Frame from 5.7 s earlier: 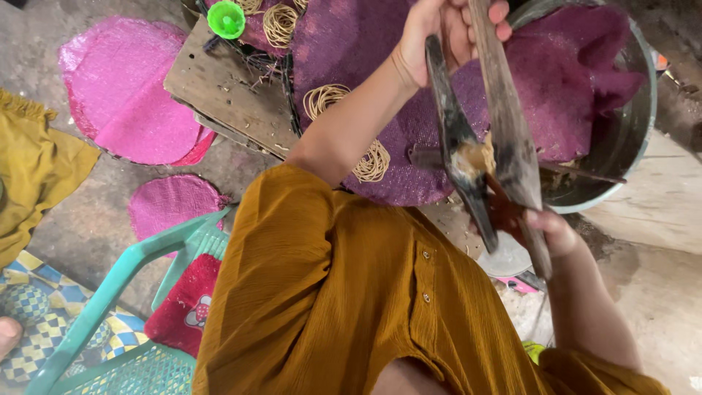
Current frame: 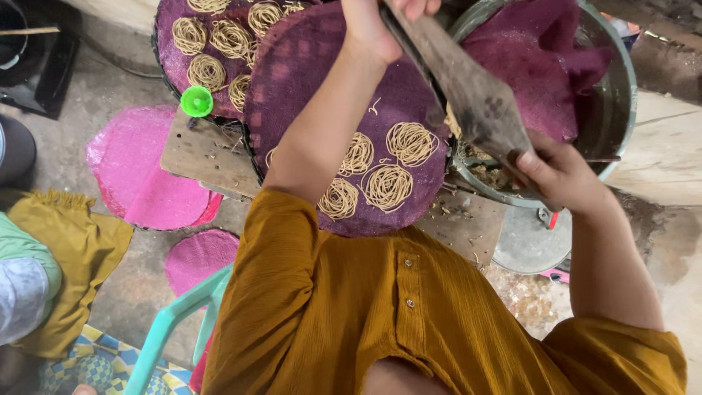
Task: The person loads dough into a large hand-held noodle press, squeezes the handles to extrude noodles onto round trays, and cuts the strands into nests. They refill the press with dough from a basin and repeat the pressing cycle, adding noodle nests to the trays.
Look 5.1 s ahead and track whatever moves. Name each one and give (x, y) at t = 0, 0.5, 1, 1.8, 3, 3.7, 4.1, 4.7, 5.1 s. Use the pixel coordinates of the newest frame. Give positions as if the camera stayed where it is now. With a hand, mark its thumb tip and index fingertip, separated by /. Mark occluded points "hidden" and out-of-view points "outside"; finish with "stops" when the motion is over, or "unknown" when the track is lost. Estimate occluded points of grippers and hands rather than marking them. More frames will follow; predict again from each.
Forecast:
dark noodle press barrel with handles: (437, 110) (389, 80) (390, 90) (410, 88) (487, 91) (535, 127) (500, 103) (381, 88) (398, 79)
wooden noodle press plunger with handles: (480, 101) (415, 66) (421, 68) (431, 60) (532, 80) (597, 174) (621, 164) (543, 121) (501, 133)
long wooden-handled dough spatula: (598, 160) (598, 160) (598, 160) (598, 160) (598, 160) (598, 160) (598, 160) (584, 166) (578, 168)
right hand: (519, 158)/(507, 152) (461, 102)/(453, 122) (478, 110)/(478, 116) (469, 112)/(469, 114) (553, 61)/(535, 78) (642, 122)/(658, 102) (648, 160)/(651, 151) (504, 161)/(524, 141) (507, 173)/(515, 145)

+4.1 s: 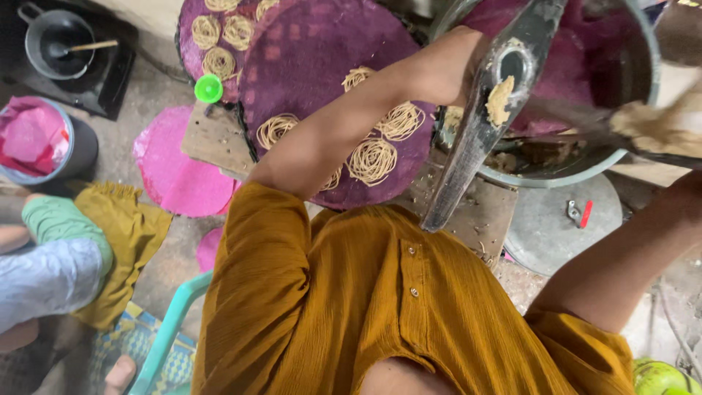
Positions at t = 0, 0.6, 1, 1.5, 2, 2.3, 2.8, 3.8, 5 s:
dark noodle press barrel with handles: (508, 71) (364, 50) (382, 40) outside outside outside outside (510, 78) outside
wooden noodle press plunger with handles: (653, 129) (542, 75) (497, 93) (479, 80) (482, 82) (503, 102) (542, 13) outside (574, 45)
long wooden-handled dough spatula: (543, 138) (566, 137) (576, 137) (587, 137) (615, 153) (662, 79) (633, 116) (557, 103) outside
left hand: (484, 105)/(497, 78) (438, 74)/(457, 38) (429, 68)/(449, 32) (416, 32)/outside outside outside outside (551, 26)/outside (536, 3)/outside
right hand: outside (523, 142)/(545, 120) (533, 161)/(542, 129) (565, 153)/(577, 143) (580, 158)/(583, 140) (593, 94)/(595, 75) (576, 130)/(573, 117) (510, 122)/(509, 111) (628, 129)/(639, 104)

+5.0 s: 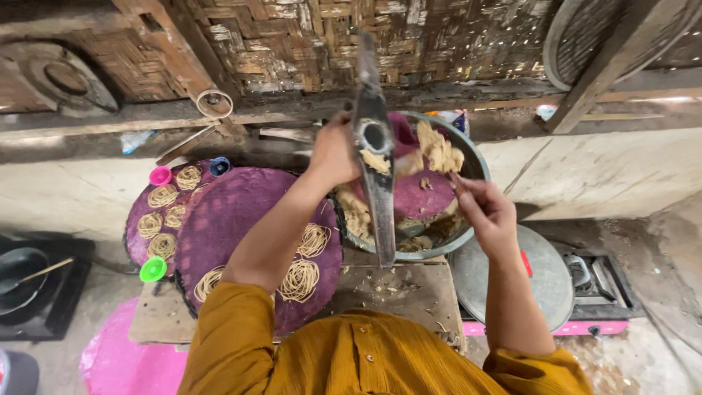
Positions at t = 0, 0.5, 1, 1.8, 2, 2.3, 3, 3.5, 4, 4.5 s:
dark noodle press barrel with handles: (373, 137) (326, 171) (178, 200) (216, 221) (216, 225) (240, 219) (387, 213) (382, 191) (380, 192) (376, 194)
wooden noodle press plunger with handles: (406, 165) (364, 197) (306, 242) (316, 258) (316, 260) (324, 260) (402, 243) (403, 236) (371, 235) (376, 241)
long wooden-handled dough spatula: (457, 181) (478, 195) (436, 200) (433, 228) (441, 234) (460, 241) (479, 168) (464, 175) (476, 148) (460, 155)
lump of beige dough: hidden hidden hidden hidden hidden hidden (407, 195) (385, 180) (390, 178) (384, 178)
left hand: (373, 153)/(364, 129) (318, 155)/(313, 139) (230, 225)/(225, 188) (261, 231)/(254, 200) (264, 228)/(260, 203) (285, 222)/(283, 203) (379, 212)/(380, 202) (377, 199)/(375, 193) (370, 192)/(369, 186) (372, 197)/(368, 190)
right hand: (462, 197)/(459, 182) (486, 203)/(482, 194) (400, 218)/(407, 219) (400, 235)/(404, 235) (397, 248)/(404, 244) (418, 251)/(421, 249) (467, 191)/(458, 172) (408, 187)/(401, 179) (457, 153)/(470, 143) (424, 162)/(423, 158)

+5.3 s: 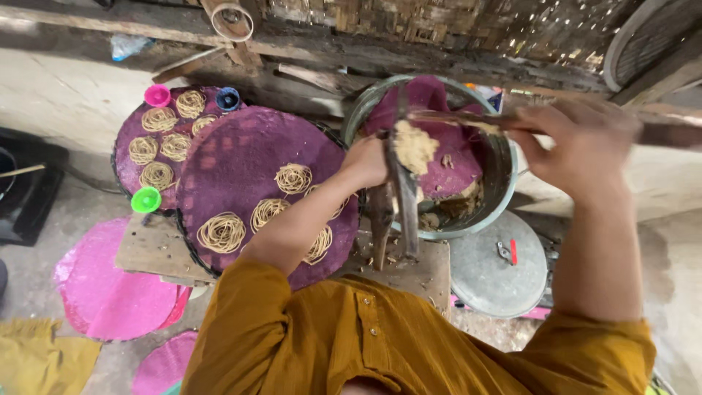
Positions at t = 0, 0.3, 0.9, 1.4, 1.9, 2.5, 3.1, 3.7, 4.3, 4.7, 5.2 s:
dark noodle press barrel with handles: (399, 159) (405, 164) (384, 145) (405, 165) (403, 162) (387, 139) (410, 158) (419, 162) (394, 149) (401, 170) (342, 117)
wooden noodle press plunger with handles: (381, 203) (382, 207) (395, 208) (385, 215) (386, 210) (407, 199) (397, 207) (397, 212) (400, 211) (382, 222) (388, 203)
long wooden-handled dough spatula: (526, 124) (515, 150) (509, 156) (510, 140) (526, 144) (468, 169) (474, 170) (467, 180) (451, 190) (459, 189) (469, 203)
lump of beige dough: (414, 147) (418, 154) (398, 132) (415, 155) (412, 144) (392, 127) (417, 143) (431, 135) (428, 153) (423, 156) hidden
left hand: (394, 158)/(389, 154) (400, 163)/(395, 158) (391, 150)/(385, 138) (400, 162)/(395, 162) (401, 161)/(396, 153) (392, 146)/(383, 125) (404, 157)/(399, 146) (412, 159)/(405, 164) (393, 157)/(388, 153) (399, 166)/(395, 157) (362, 152)/(371, 131)
right hand: (502, 129)/(516, 121) (468, 159)/(466, 154) (485, 155)/(497, 143) (448, 154)/(445, 148) (486, 160)/(492, 151) (468, 171)/(468, 170) (465, 170)/(476, 166) (456, 174)/(464, 174) (452, 192)/(461, 194) (458, 192)/(463, 190) (444, 205)/(445, 196)

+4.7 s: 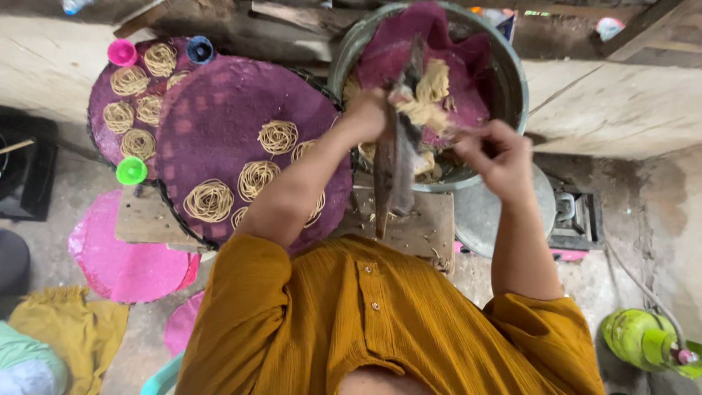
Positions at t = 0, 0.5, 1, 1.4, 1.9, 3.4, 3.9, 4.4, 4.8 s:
dark noodle press barrel with handles: (404, 115) (328, 55) (174, 76) (72, 198) (44, 239) (74, 244) (221, 149) (288, 150) (313, 147)
wooden noodle press plunger with handles: (384, 176) (388, 157) (335, 110) (242, 183) (226, 208) (235, 183) (366, 205) (385, 145) (378, 149)
long wooden-handled dough spatula: (472, 136) (482, 152) (506, 142) (504, 155) (463, 154) (459, 170) stops
large round purple tray: (253, 154) (253, 154) (253, 154) (253, 154) (253, 154) (287, 155) (264, 167) stops
left hand: (401, 110)/(397, 101) (354, 97)/(364, 70) (227, 96)/(214, 55) (131, 203)/(101, 176) (110, 238)/(72, 218) (122, 229)/(86, 209) (257, 169)/(257, 124) (313, 155)/(304, 128) (314, 152)/(310, 142)
right hand: (470, 137)/(476, 135) (453, 153)/(455, 142) (492, 130)/(504, 132) (481, 145)/(493, 147) (455, 154)/(464, 148) (370, 226)/(365, 229) (402, 193)/(356, 191) (368, 193)/(395, 103) (366, 204)/(391, 164)

